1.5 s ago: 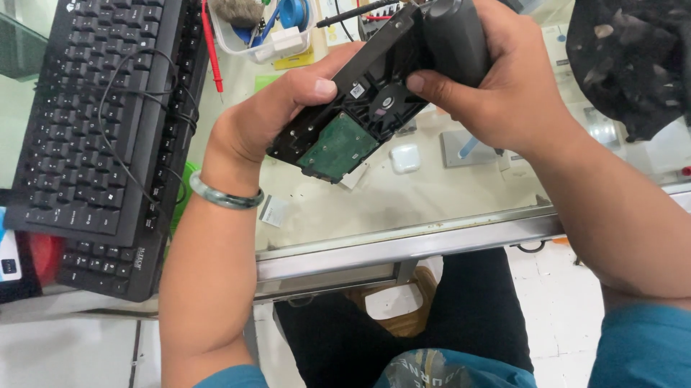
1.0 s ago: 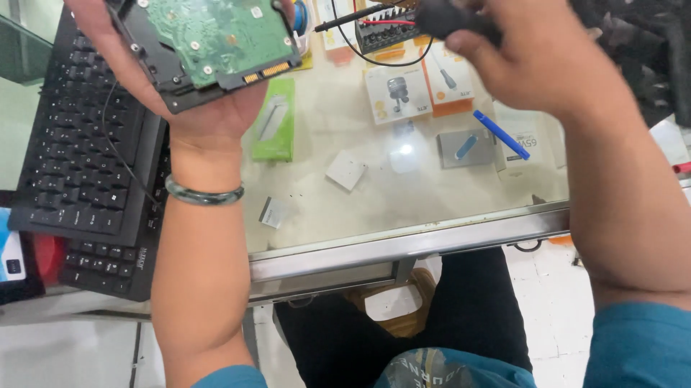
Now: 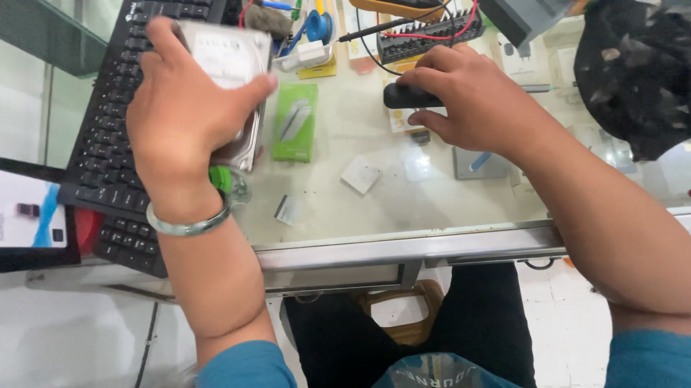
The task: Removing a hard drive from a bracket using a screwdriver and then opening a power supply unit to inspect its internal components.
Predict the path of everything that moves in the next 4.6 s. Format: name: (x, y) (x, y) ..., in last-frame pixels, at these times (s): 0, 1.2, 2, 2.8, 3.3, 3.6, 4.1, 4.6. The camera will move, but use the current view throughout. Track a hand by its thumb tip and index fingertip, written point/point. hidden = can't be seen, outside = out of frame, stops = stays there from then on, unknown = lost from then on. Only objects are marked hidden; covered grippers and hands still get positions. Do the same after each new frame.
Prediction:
silver hard drive with green circuit board: (227, 86) (316, 149) hidden hidden hidden hidden hidden hidden
left hand: (272, 78)/(173, 36) (326, 143)/(302, 88) unknown

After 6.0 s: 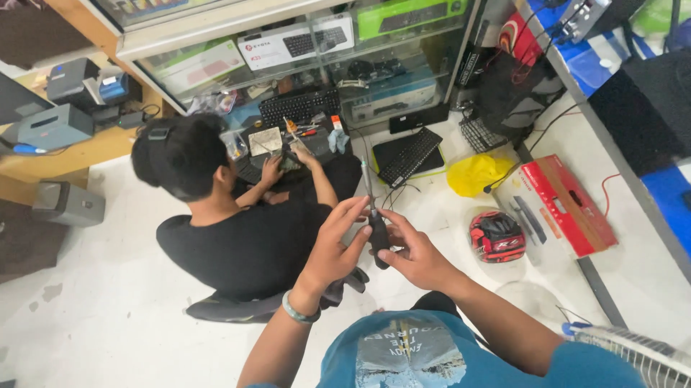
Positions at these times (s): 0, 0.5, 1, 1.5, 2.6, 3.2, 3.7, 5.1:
black-handled screwdriver: (375, 216) (259, 370) outside outside outside outside outside outside
left hand: (369, 229)/(366, 194) (246, 387)/(232, 357) outside outside outside outside outside outside
right hand: (382, 253)/(378, 211) outside/(273, 342) outside outside outside outside outside outside

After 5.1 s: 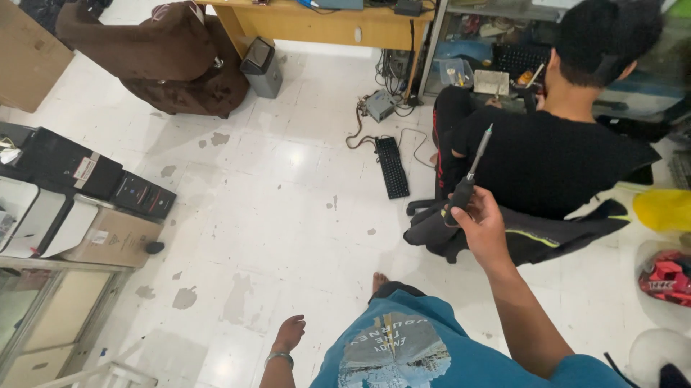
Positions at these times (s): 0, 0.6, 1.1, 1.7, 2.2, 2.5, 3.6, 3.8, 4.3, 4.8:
black-handled screwdriver: (466, 183) (410, 91) (308, 66) (313, 48) (327, 112) (348, 125) (309, 152) (308, 147) (286, 121) (251, 102)
grey power supply unit with cables: (379, 105) (379, 105) (379, 105) (379, 105) (381, 100) (372, 100) (310, 140) (306, 133) (287, 106) (244, 82)
left hand: (303, 323)/(306, 316) (308, 264)/(311, 262) (292, 76)/(300, 72) (317, 50)/(322, 48) (330, 107)/(332, 112) (351, 120)/(352, 124) (311, 145)/(313, 148) (308, 140)/(312, 142) (287, 112)/(282, 116) (250, 89)/(239, 100)
right hand: (454, 208)/(462, 187) (402, 114)/(406, 98) (311, 83)/(314, 70) (357, 58)/(359, 57) (382, 87)/(389, 91) (374, 92)/(380, 93) (305, 125)/(305, 131) (300, 118)/(298, 122) (285, 89)/(283, 93) (234, 46)/(228, 58)

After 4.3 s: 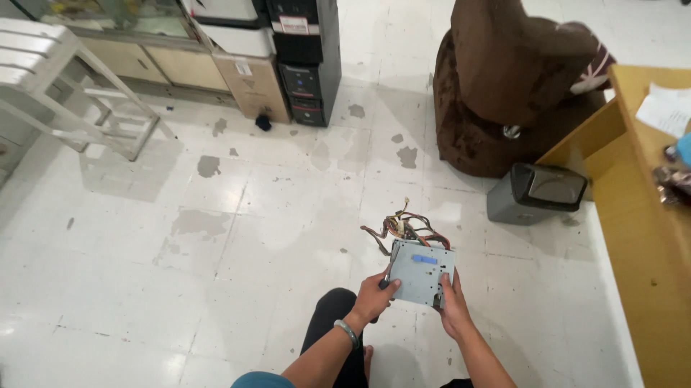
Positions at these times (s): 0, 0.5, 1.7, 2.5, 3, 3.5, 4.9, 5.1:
black-handled screwdriver: (385, 279) (211, 276) hidden hidden hidden hidden hidden hidden
grey power supply unit with cables: (421, 273) (305, 233) hidden hidden hidden hidden hidden hidden
left hand: (399, 280)/(398, 267) (230, 273)/(237, 232) unknown
right hand: (445, 273)/(447, 262) (326, 208)/(342, 182) unknown

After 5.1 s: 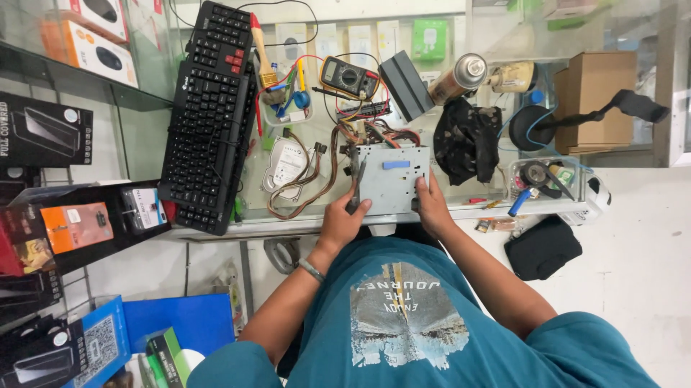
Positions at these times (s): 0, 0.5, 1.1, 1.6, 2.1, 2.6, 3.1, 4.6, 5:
silver hard drive with green circuit board: (287, 167) (287, 167) (287, 167) (293, 157) (214, 132) (195, 134) (184, 137) stops
black-handled screwdriver: (354, 200) (346, 196) (403, 224) (422, 205) (417, 209) (412, 209) (420, 209) (434, 218) (451, 212)
grey power supply unit with cables: (392, 180) (400, 167) stops
tan plastic stool: (336, 270) (336, 270) (336, 270) (336, 270) (336, 270) (336, 270) (355, 265) (370, 233) (373, 256)
left hand: (370, 198)/(357, 185) (362, 193)/(352, 186) (355, 210)/(346, 198) (313, 182)/(274, 140) (241, 150)/(172, 119) (230, 146)/(174, 124) (362, 279)/(356, 258) (372, 251)/(379, 232) (390, 269)/(396, 257)
right hand: (422, 174)/(428, 158) (443, 184)/(453, 172) (400, 239)/(396, 222) (408, 211)/(413, 202) (408, 216)/(410, 202) (403, 216)/(410, 214) (408, 217)/(408, 211) (424, 223)/(432, 205) (443, 209)/(457, 200)

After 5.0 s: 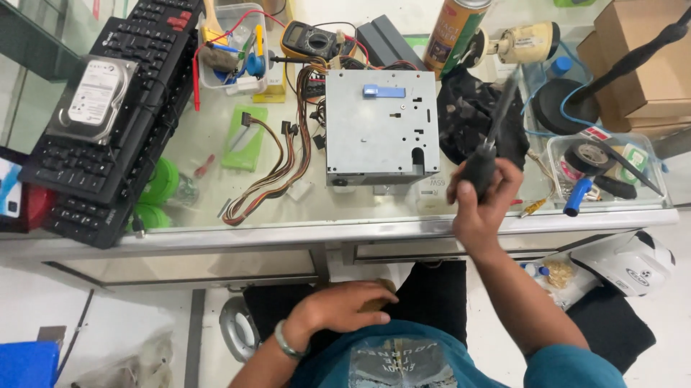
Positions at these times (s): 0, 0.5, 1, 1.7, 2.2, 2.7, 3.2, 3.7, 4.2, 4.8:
black-handled screwdriver: (486, 153) (467, 158) (452, 162) hidden hidden (452, 165) stops
grey power supply unit with cables: (381, 125) (381, 125) (386, 130) (380, 130) (383, 127) (388, 128) (381, 135) (375, 139) (364, 144) (367, 153)
left hand: (387, 318)/(397, 303) (377, 197)/(390, 91) (368, 184)/(395, 87) (347, 194)/(346, 69) (351, 199)/(319, 93) (380, 191)/(407, 69) (368, 196)/(420, 86) (363, 205)/(399, 97) (388, 128)/(364, 85) (375, 107)/(347, 100)
right hand: (467, 183)/(490, 167) (460, 183)/(477, 171) (435, 181)/(456, 161) (438, 171)/(427, 141) (418, 162)/(432, 135) (409, 161)/(445, 144) (380, 176)/(434, 149) (376, 185)/(434, 151) (385, 203)/(406, 144) (413, 186)/(414, 152)

